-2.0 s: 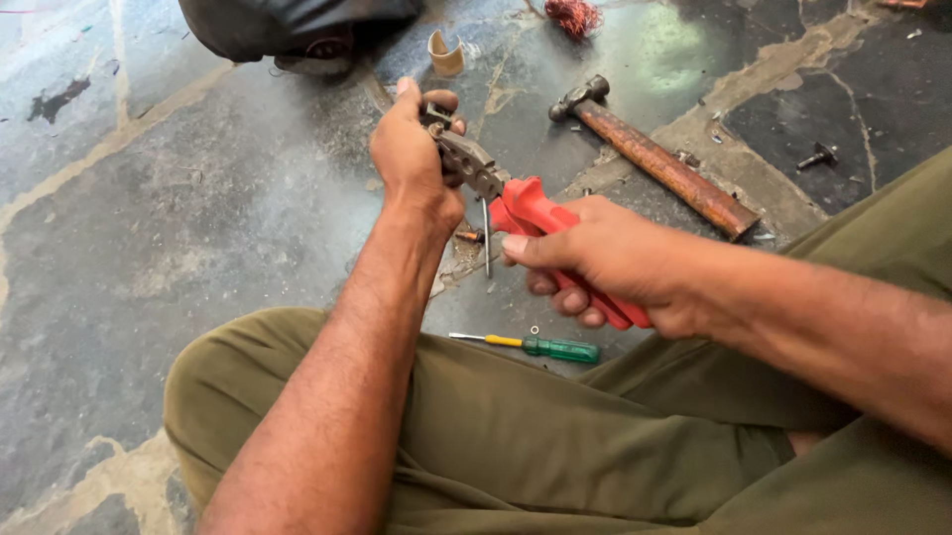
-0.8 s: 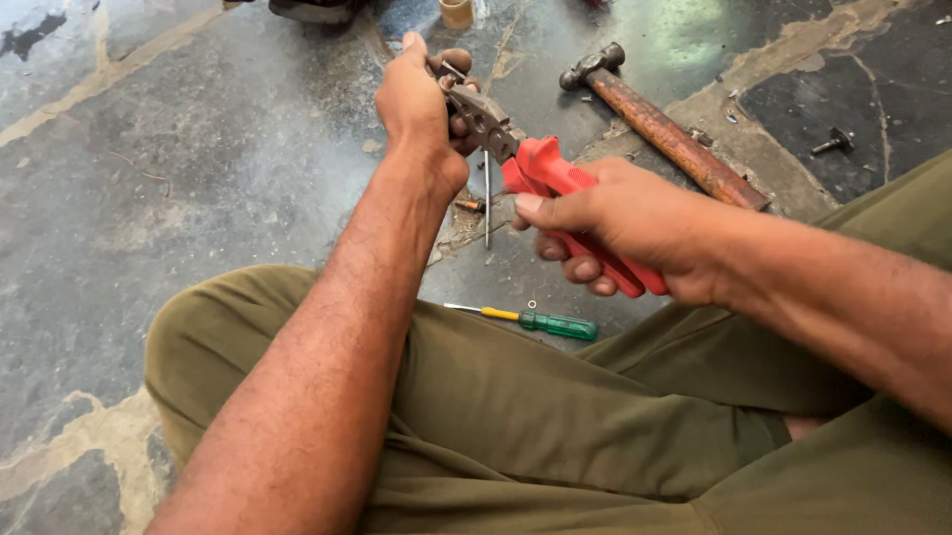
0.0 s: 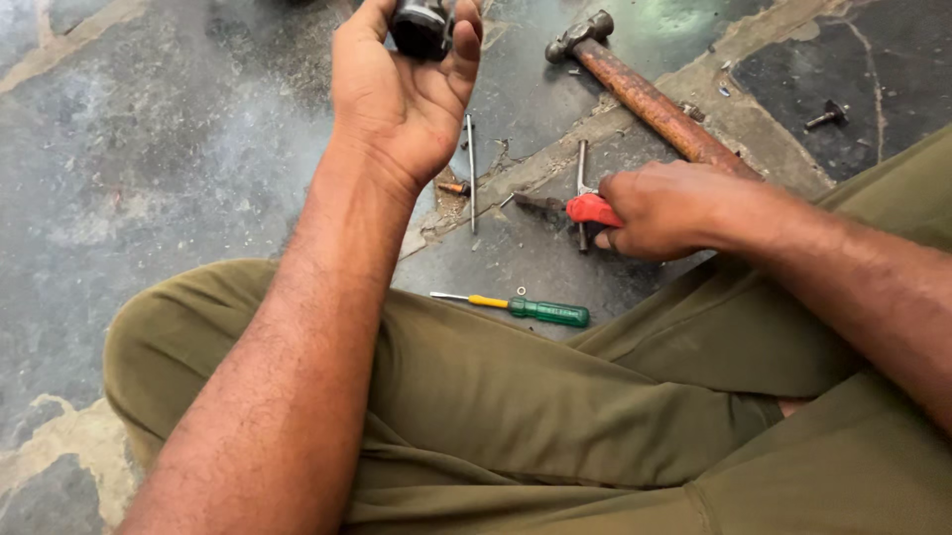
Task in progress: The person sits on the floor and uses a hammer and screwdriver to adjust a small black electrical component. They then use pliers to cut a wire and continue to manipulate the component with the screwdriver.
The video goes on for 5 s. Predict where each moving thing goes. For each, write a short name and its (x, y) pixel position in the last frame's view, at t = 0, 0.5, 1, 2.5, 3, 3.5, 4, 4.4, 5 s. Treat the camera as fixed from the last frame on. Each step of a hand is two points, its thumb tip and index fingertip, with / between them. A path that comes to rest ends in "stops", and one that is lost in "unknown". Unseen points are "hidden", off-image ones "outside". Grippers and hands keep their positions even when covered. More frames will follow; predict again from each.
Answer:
red-handled pliers: (592, 210) (562, 108) (548, 140) (549, 138) outside (574, 113) (566, 117) (569, 117) (564, 110)
black electrical component: (421, 28) (421, 45) (438, 48) (444, 52) (359, 73) (427, 29) (448, 49) (452, 49) (432, 28)
left hand: outside (405, 0)/(427, 18) outside/(451, 14) (449, 16)/(479, 33) (346, 41)/(377, 51) outside (453, 37)/outside (453, 40)/outside (477, 53)/(457, 13)
right hand: (598, 248)/(624, 217) (539, 127)/(518, 147) (533, 151)/(522, 181) (529, 133)/(509, 173) outside (547, 106)/(534, 157) (533, 124)/(543, 176) (531, 130)/(545, 173) (533, 144)/(535, 147)

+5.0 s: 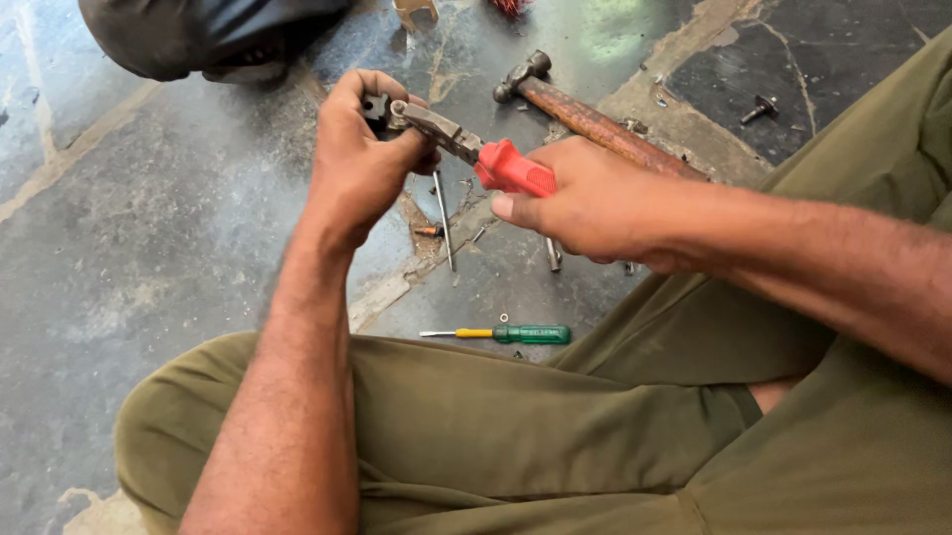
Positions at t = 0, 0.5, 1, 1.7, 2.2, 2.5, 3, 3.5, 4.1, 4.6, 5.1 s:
red-handled pliers: (509, 168) (499, 166) (502, 158) (508, 163) (507, 166) (502, 172) (492, 179) (560, 105) (503, 181) (495, 200) (572, 192)
black electrical component: (382, 113) (375, 108) (381, 117) (384, 116) (383, 117) (383, 121) (373, 122) (364, 119) (389, 135) (375, 128) (369, 137)
small metal nut: (397, 108) (389, 105) (392, 113) (397, 114) (392, 113) (391, 117) (383, 116) (370, 116) (401, 136) (383, 130) (440, 185)
left hand: (426, 126)/(403, 97) (416, 107)/(387, 102) (399, 117)/(379, 104) (417, 118)/(391, 109) (423, 119)/(399, 111) (409, 123)/(388, 116) (410, 133)/(387, 122) (409, 134)/(382, 117) (425, 150)/(402, 138) (412, 141)/(388, 129) (385, 94)/(360, 101)
right hand: (485, 202)/(490, 202) (495, 209)/(519, 221) (502, 201)/(529, 205) (499, 200)/(499, 193) (497, 204)/(517, 216) (509, 203)/(543, 196) (482, 211)/(513, 223) (545, 144)/(576, 160) (496, 219)/(492, 203) (479, 223)/(498, 249) (586, 224)/(615, 197)

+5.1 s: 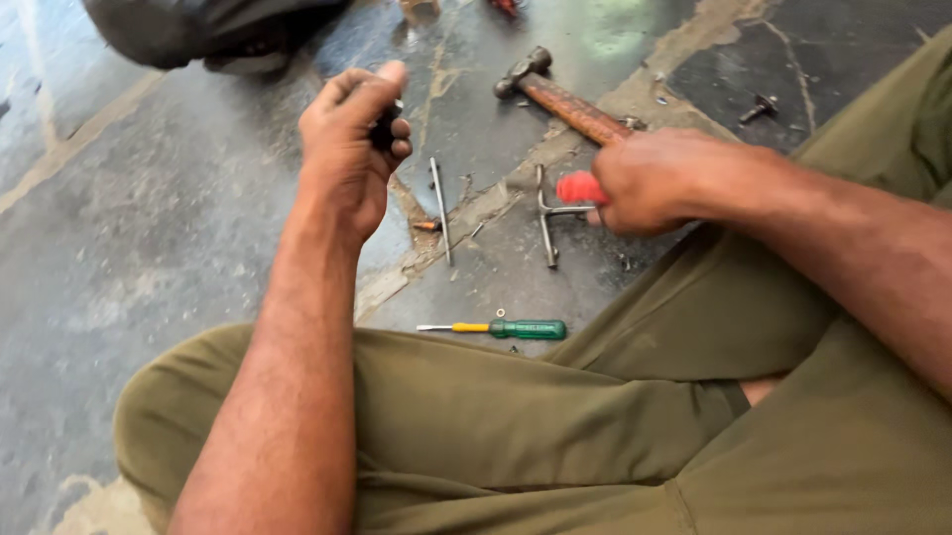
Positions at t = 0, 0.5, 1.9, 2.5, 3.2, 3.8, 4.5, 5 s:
red-handled pliers: (583, 189) (570, 215) (479, 93) (564, 154) (589, 163) stops
black electrical component: (385, 126) (396, 78) (422, 112) (463, 135) (474, 176) (520, 216) (494, 222) (494, 222)
green and yellow screwdriver: (497, 328) (497, 328) (497, 328) (497, 328) (497, 328) (532, 269) (557, 164) (629, 7)
small metal nut: (452, 178) (496, 224) (496, 224) (496, 224) (496, 224) hidden hidden hidden
small black plastic piece: hidden hidden hidden hidden hidden hidden (464, 131) (471, 98)
left hand: (403, 84)/(378, 91) (445, 101)/(413, 52) (344, 52)/(426, 70) (491, 146)/(488, 131) (499, 191)/(463, 176) (520, 213)/(507, 198) (455, 121)/(458, 116) (456, 100)/(458, 88)
right hand: (595, 222)/(625, 197) (595, 251)/(615, 226) (503, 111)/(508, 73) (570, 184)/(592, 120) (534, 304)/(540, 266) (563, 279)/(553, 249) (559, 210)/(598, 179) (547, 0)/(533, 12)

